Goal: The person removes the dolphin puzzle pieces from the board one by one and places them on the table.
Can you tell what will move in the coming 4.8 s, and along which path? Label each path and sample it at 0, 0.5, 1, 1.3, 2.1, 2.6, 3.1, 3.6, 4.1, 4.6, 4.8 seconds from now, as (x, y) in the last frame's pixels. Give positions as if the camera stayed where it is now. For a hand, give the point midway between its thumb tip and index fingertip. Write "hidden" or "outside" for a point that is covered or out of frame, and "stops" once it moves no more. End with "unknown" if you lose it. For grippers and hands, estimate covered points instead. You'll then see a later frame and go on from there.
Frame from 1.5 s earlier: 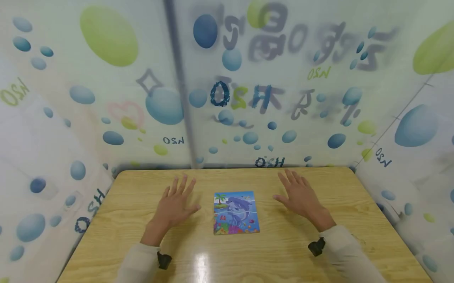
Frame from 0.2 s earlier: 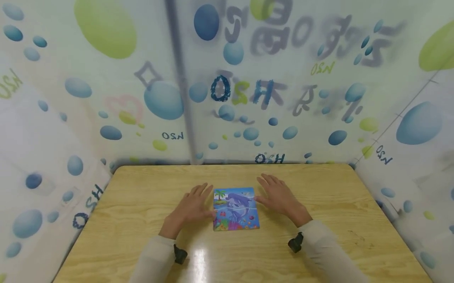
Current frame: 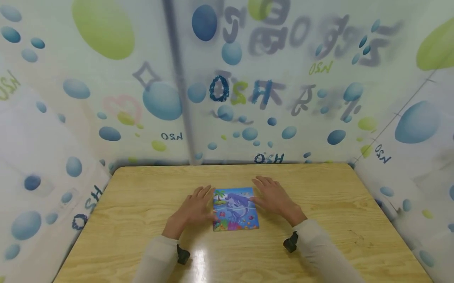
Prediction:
palm tree puzzle piece: (221, 196) (221, 196) (221, 196) (221, 196) (221, 196) (221, 195) (221, 195) (221, 194) (229, 191) (245, 190) (251, 190)
right hand: (247, 189) (236, 194) (225, 196) (222, 196) (223, 195) (221, 194) (221, 196) (221, 192) (228, 186) (246, 184) (252, 184)

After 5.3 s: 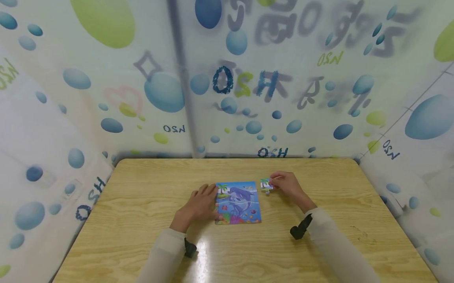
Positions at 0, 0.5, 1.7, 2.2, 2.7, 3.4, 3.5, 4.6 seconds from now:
right hand: (267, 180) (273, 181) (273, 183) (272, 182) (260, 183) (238, 191) (236, 191) (235, 187)

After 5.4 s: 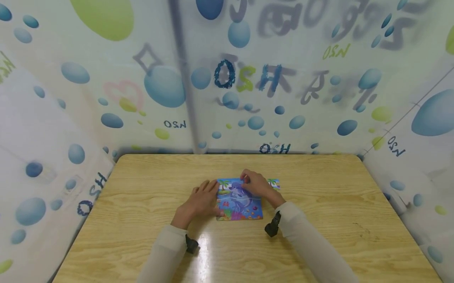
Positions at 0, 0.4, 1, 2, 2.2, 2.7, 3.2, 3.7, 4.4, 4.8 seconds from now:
dolphin head puzzle piece: (237, 184) (237, 183) (239, 184) (266, 181) (271, 181) (284, 181) (290, 182) stops
right hand: (237, 183) (238, 183) (239, 179) (269, 179) (273, 178) (285, 178) (293, 179) (292, 181) stops

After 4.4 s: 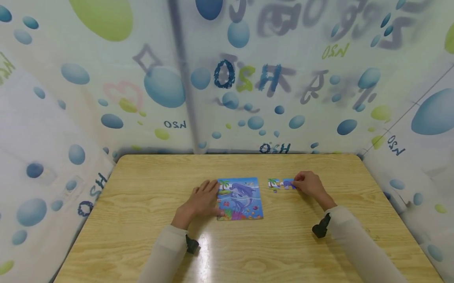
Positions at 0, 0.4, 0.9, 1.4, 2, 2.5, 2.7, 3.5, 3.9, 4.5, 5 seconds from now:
dolphin back and sky puzzle piece: (251, 185) (251, 185) (251, 185) (251, 185) (251, 185) (251, 185) (251, 185) (251, 184) (252, 183) (262, 182) (275, 181)
right hand: (290, 183) (290, 183) (284, 179) (269, 180) (252, 183) (248, 186) (248, 187) (249, 184) (249, 182) (262, 176) (275, 177)

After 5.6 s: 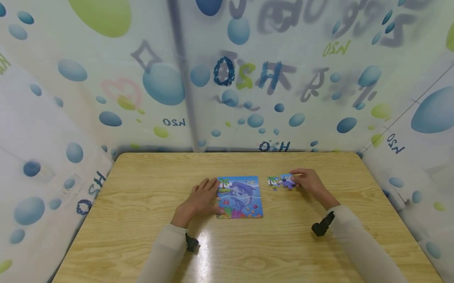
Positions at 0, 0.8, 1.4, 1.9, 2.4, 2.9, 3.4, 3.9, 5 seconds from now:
dolphin back and sky puzzle piece: (288, 180) (302, 182) stops
right hand: (287, 176) (300, 177) (303, 177) (302, 178) (302, 179) (301, 177) (286, 176) (270, 178) (242, 186)

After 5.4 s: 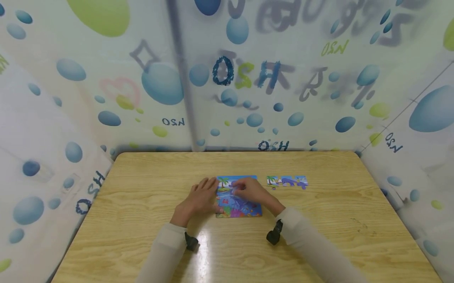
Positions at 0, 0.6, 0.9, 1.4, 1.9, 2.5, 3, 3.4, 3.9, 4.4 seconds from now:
blue water puzzle piece: (224, 196) (224, 196) (224, 195) (227, 194) (245, 193) (266, 195) (276, 196) stops
right hand: (229, 190) (225, 193) (226, 192) (228, 189) (247, 188) (269, 191) (278, 192) stops

